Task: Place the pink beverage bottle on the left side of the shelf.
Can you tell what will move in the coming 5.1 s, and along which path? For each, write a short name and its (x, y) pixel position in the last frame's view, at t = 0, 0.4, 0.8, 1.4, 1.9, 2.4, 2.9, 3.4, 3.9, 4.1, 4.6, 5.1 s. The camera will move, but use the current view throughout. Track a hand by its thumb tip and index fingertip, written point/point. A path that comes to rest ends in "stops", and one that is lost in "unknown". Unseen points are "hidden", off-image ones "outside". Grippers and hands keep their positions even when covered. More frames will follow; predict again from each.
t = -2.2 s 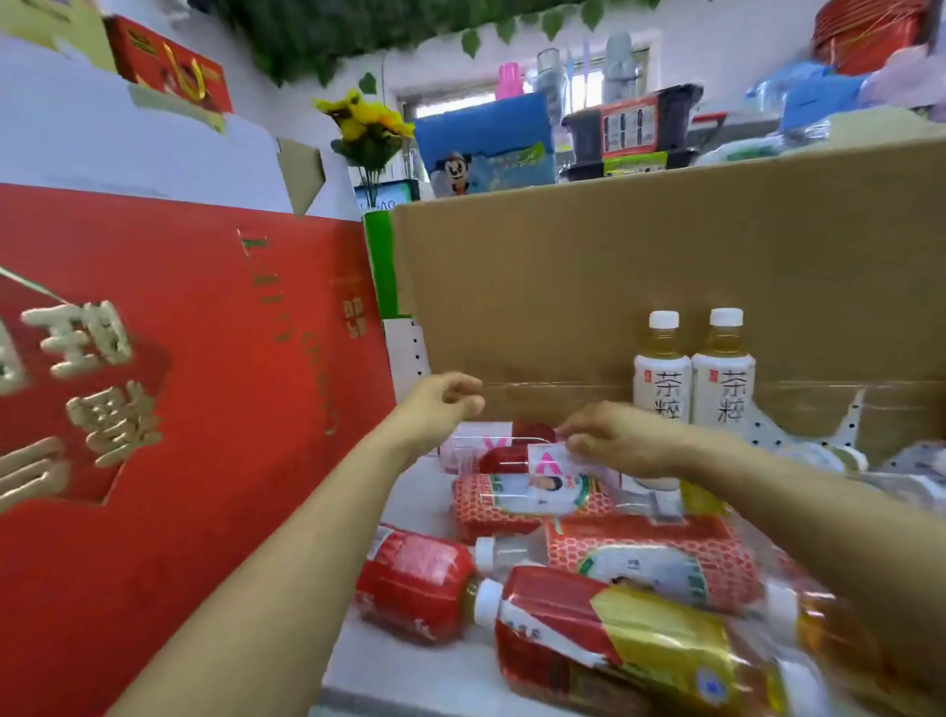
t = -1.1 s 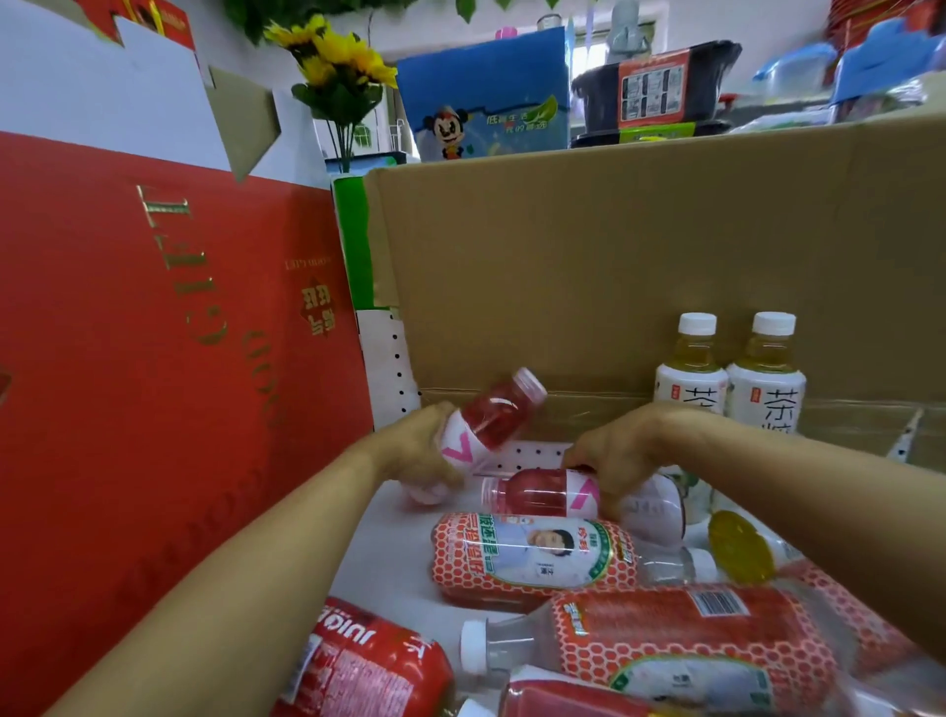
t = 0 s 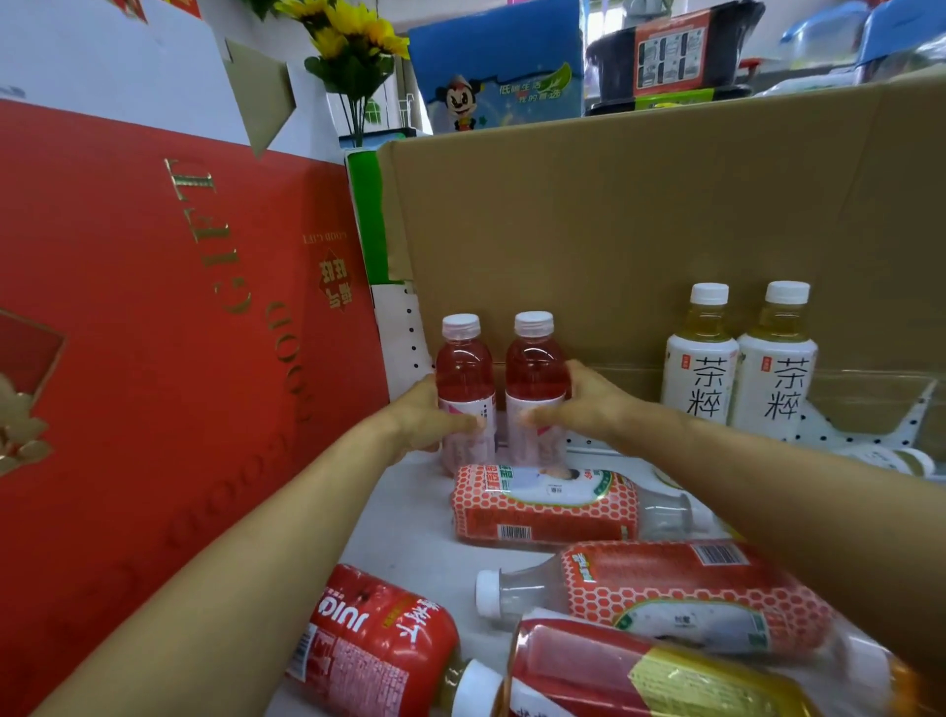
pink vitamin water bottle: (466, 393) (479, 347) stops
red dotted lychee soda bottle: (562, 506) (570, 506) (515, 435) (462, 441) (468, 432) (469, 405) stops
red dotted lychee soda bottle: (673, 596) (673, 596) (673, 596) (635, 538) (567, 429) (560, 403) stops
small red hawthorn juice bottle: (381, 646) (381, 646) (381, 646) (381, 646) (381, 646) (381, 646) (388, 623) (502, 586) (506, 557) stops
gold and red energy drink bottle: (650, 677) (650, 677) (650, 677) (650, 677) (650, 677) (650, 677) (666, 708) (711, 574) (626, 526) (634, 518) stops
red dotted lychee soda bottle: outside outside outside outside outside outside outside outside outside outside (914, 538) (926, 470)
left hand: (486, 425)/(477, 386) (548, 528)/(552, 448) (541, 498)/(517, 427) (505, 467)/(472, 409) (500, 448)/(457, 393) (490, 683)/(443, 539) outside/(411, 596) (569, 600)/(488, 508) (545, 543)/(484, 466) (592, 524)/(527, 447) (939, 560)/(869, 472) outside/(875, 462)
right hand: (521, 424)/(534, 385) (646, 535)/(609, 490) (602, 402)/(598, 377) (645, 597)/(600, 519) (536, 476)/(551, 394) outside/(591, 597) outside/(714, 650) (722, 579)/(730, 442) (627, 505)/(622, 372) (800, 452)/(754, 382) outside outside

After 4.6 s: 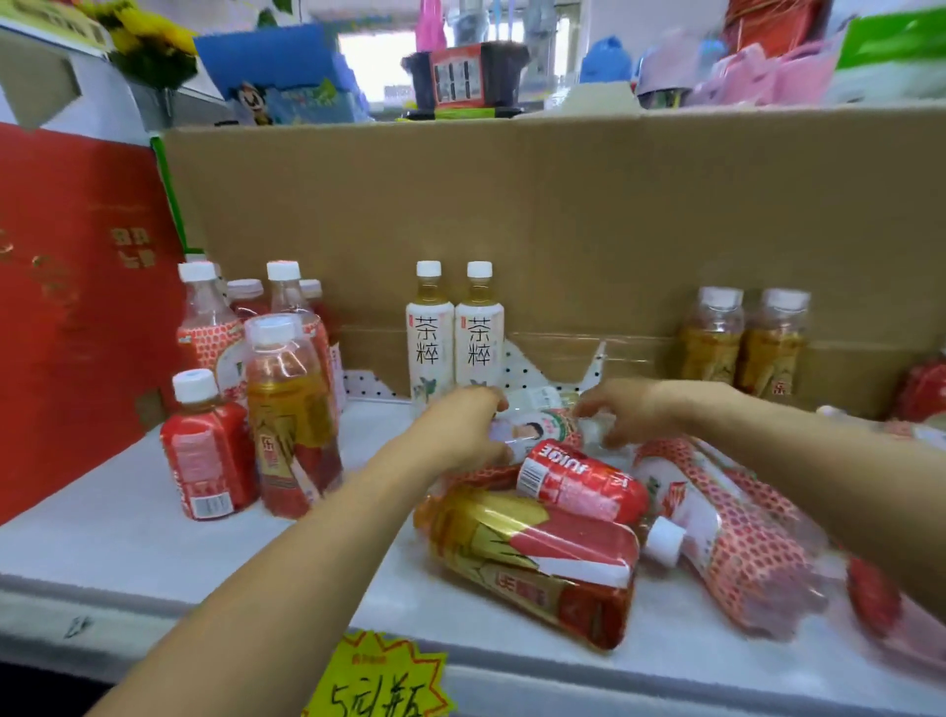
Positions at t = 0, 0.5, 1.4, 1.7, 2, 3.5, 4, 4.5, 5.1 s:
red dotted lychee soda bottle: (517, 439) (494, 386) (504, 368) (507, 365) (507, 341) stops
white label tea bottle: (535, 399) (535, 399) (580, 358) (563, 360) (573, 335) stops
gold and red energy drink bottle: (532, 559) (532, 559) (532, 559) (532, 559) (532, 559) (438, 434) (435, 424) stops
small red hawthorn juice bottle: (588, 488) (588, 488) (588, 488) (588, 488) (588, 488) (530, 444) (522, 436) stops
red dotted lychee soda bottle: (724, 532) (724, 532) (724, 532) (724, 532) (724, 532) (724, 532) (677, 504) (677, 444) (641, 404)
red dotted lychee soda bottle: (769, 500) (769, 500) (769, 500) (769, 500) (769, 500) (769, 500) (769, 500) (782, 486) (733, 448)
left hand: (515, 449)/(505, 397) (512, 438)/(484, 384) (537, 403)/(502, 356) (528, 394)/(486, 366) (482, 446)/(458, 428) (486, 360)/(466, 298) (659, 462)/(634, 462) (736, 392)/(652, 372) (694, 400)/(624, 326)
right hand: (608, 441)/(575, 419) (546, 341)/(529, 307) (581, 297)/(596, 300) (559, 302)/(561, 292) (599, 382)/(584, 324) (530, 399)/(518, 363) (671, 545)/(705, 453) (724, 402)/(741, 424) (665, 427)/(679, 412)

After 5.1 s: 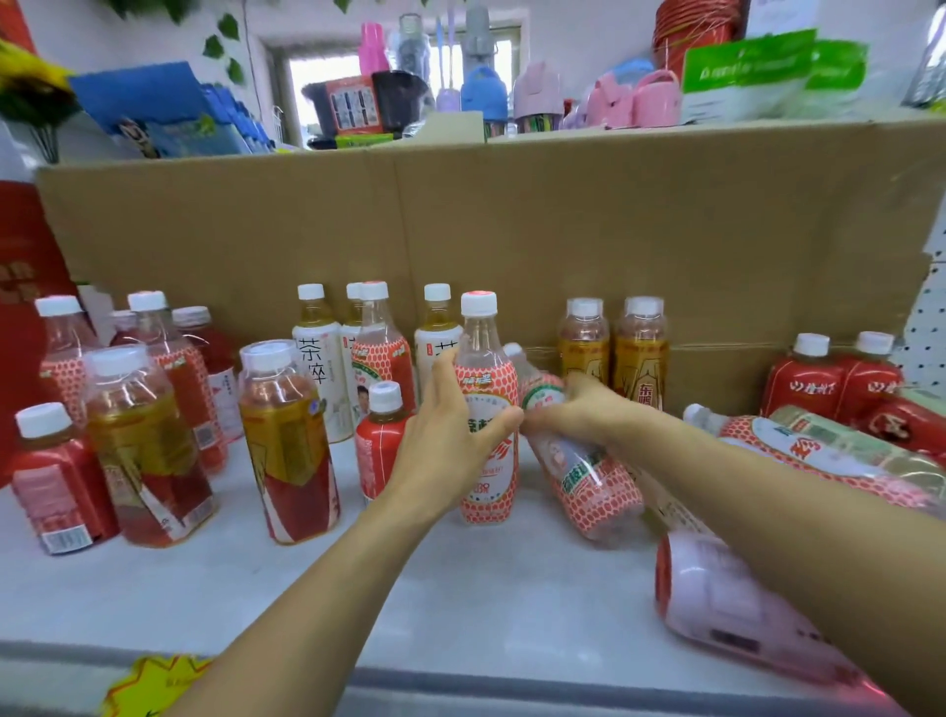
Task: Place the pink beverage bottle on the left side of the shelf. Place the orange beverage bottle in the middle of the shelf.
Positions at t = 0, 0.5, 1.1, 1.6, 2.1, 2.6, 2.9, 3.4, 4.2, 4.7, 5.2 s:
red dotted lychee soda bottle: (576, 451) (550, 393) (567, 382) (567, 382) (567, 382) (567, 382) (567, 382) (567, 382) (567, 382) (567, 382) hidden
white label tea bottle: (668, 503) (668, 503) (690, 495) (677, 452) (643, 411) (632, 377) stops
pink vitamin water bottle: (809, 509) (809, 509) (809, 509) (780, 497) (788, 467) (689, 400) stops
pink vitamin water bottle: (761, 614) (761, 614) (761, 614) (761, 614) (761, 614) (761, 614) (814, 590) (656, 479) (598, 459) (614, 460) (614, 460)
red dotted lychee soda bottle: (806, 455) (806, 455) (806, 455) (806, 455) (806, 455) (806, 455) (806, 455) (789, 463) (733, 452) (741, 446) (741, 446)
pale yellow C100 lemon drink bottle: hidden (865, 456) (865, 456) (865, 456) (865, 456) (865, 456) (865, 456) (865, 456) (865, 456) (888, 470) (913, 485)
left hand: (524, 408)/(466, 341) (513, 398)/(451, 330) (685, 424)/(617, 428) (699, 424)/(645, 408) (675, 419)/(611, 341) (781, 522)/(746, 488) (820, 663)/(768, 555) (722, 537)/(656, 483) (654, 535)/(602, 456) (834, 510)/(825, 402) (855, 489)/(888, 442)
right hand: (514, 434)/(539, 419) (531, 397)/(548, 357) (756, 452)/(772, 459) (808, 569)/(775, 446) (848, 489)/(861, 461) (705, 351)/(697, 324) (752, 406)/(725, 376) (790, 488)/(802, 443) (698, 529)/(731, 454) (866, 472)/(821, 426) outside/(909, 440)

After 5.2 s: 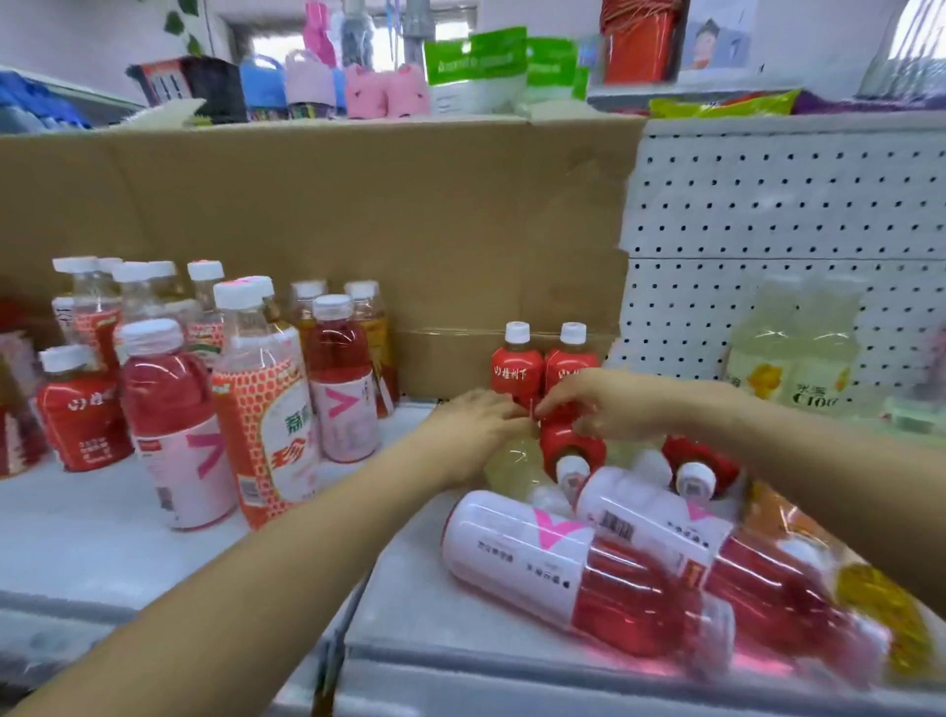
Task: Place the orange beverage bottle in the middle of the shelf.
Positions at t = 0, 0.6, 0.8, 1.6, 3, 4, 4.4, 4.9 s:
pale yellow C100 lemon drink bottle: (514, 461) (455, 379) (457, 380) (463, 342) stops
small red hawthorn juice bottle: (571, 444) (561, 450) (543, 415) stops
pink vitamin water bottle: (584, 579) (584, 579) (584, 579) (588, 582) (429, 421) (423, 417) stops
pink vitamin water bottle: (724, 569) (724, 569) (724, 569) (718, 567) (532, 428) (511, 410) stops
pale yellow C100 lemon drink bottle: (631, 428) (631, 428) (631, 428) (631, 428) (631, 428) (678, 417) (664, 361) (710, 358)
small red hawthorn juice bottle: (699, 463) (699, 463) (699, 463) (699, 463) (699, 463) (706, 452) (691, 461) (734, 405)
left hand: (487, 464)/(536, 424) (487, 387)/(469, 365) (489, 390)/(467, 361) (597, 640)/(584, 505) (476, 450)/(435, 403) (663, 447)/(656, 400) (645, 294)/(645, 271) (658, 328)/(647, 276)
right hand: (582, 422)/(532, 421) (575, 469)/(514, 435) (546, 455)/(519, 398) (636, 511)/(624, 456) (501, 398)/(545, 369) (721, 485)/(670, 427) (710, 484)/(646, 437) (698, 410)/(698, 379)

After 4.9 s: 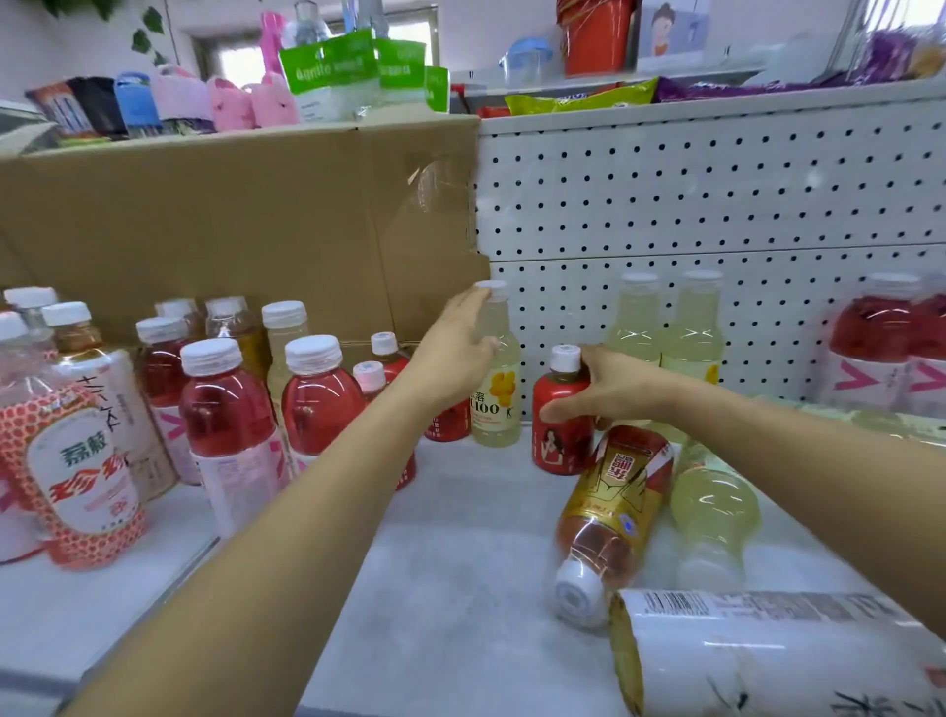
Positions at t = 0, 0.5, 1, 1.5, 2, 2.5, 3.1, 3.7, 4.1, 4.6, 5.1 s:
pale yellow C100 lemon drink bottle: (495, 370) (494, 322) stops
gold and red energy drink bottle: (613, 510) (603, 508) (588, 495) (583, 439) (597, 436) (598, 421) stops
pale yellow C100 lemon drink bottle: (712, 510) (725, 518) (726, 484) (727, 402) (739, 331) stops
white label tea bottle: (783, 658) (783, 658) (783, 658) (783, 658) (783, 658) (732, 555) (565, 472) (572, 477) stops
gold and red energy drink bottle: hidden outside outside outside outside outside outside (848, 513) (753, 450) (761, 448) (770, 443)
pale yellow C100 lemon drink bottle: (863, 427) (863, 427) (863, 427) (863, 427) (863, 427) (863, 427) (863, 427) (820, 428) (783, 430) (850, 389) outside
left hand: (490, 336)/(486, 281) (683, 522)/(603, 473) (621, 551)/(564, 481) (609, 419)/(576, 348) (632, 410)/(599, 299) (767, 676)/(742, 523) (620, 563)/(520, 448) (912, 596)/(826, 450) (830, 477)/(752, 423) (834, 473)/(744, 419) outside/(944, 377)
right hand: (539, 418)/(552, 385) (754, 495)/(667, 478) (702, 501)/(648, 430) (703, 372)/(707, 349) (820, 564)/(763, 485) (833, 637)/(773, 494) outside (903, 481)/(934, 391) outside/(939, 410) (880, 331)/(887, 313) (870, 315)/(827, 275)

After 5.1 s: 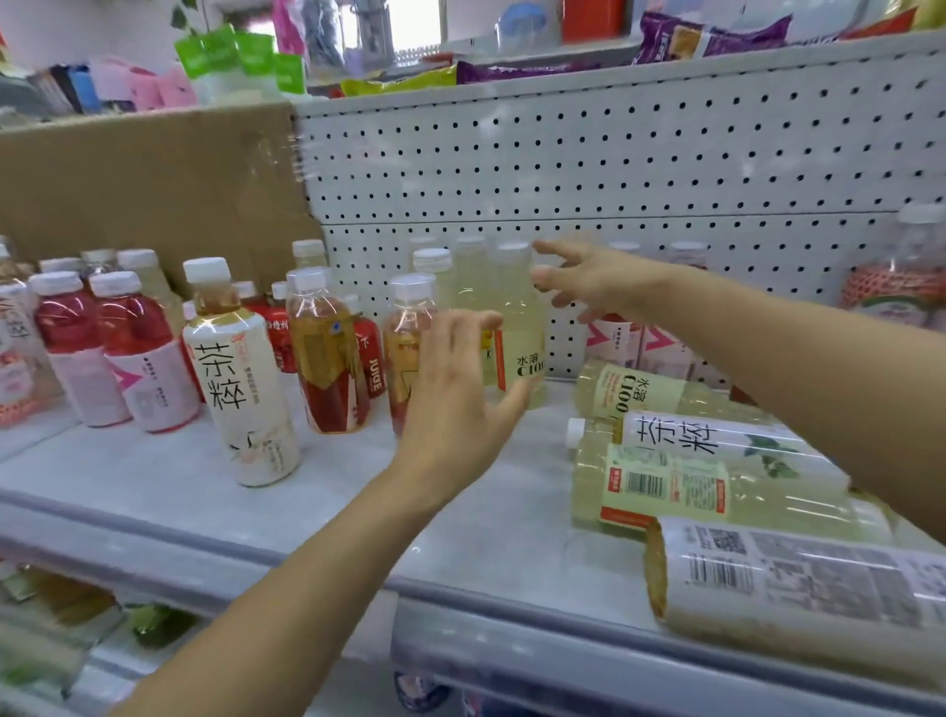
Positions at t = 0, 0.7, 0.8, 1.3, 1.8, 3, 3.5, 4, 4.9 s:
white label tea bottle: (717, 446) (716, 443) (710, 431) (567, 350) (570, 337) stops
pale yellow C100 lemon drink bottle: (650, 395) (651, 393) (650, 386) (670, 355) (657, 350) stops
pale yellow C100 lemon drink bottle: (709, 495) (709, 495) (709, 495) (709, 495) (709, 495) (517, 412) (510, 410) (505, 422) (636, 449)
white label tea bottle: (806, 594) (806, 594) (806, 594) (806, 594) (806, 594) (803, 587) (648, 473) (594, 417) (701, 429)
left hand: (526, 374)/(498, 316) (606, 422)/(618, 421) (602, 397)/(607, 397) (583, 248)/(582, 225) (629, 306)/(633, 241) (559, 449)/(508, 383) (530, 466)/(482, 387) (543, 508)/(473, 394) outside
right hand: (528, 272)/(532, 241) (720, 414)/(714, 415) (717, 413)/(715, 414) (709, 305)/(727, 298) (692, 289)/(703, 259) (904, 677)/(808, 555) (671, 462)/(666, 380) (603, 339)/(601, 317) outside

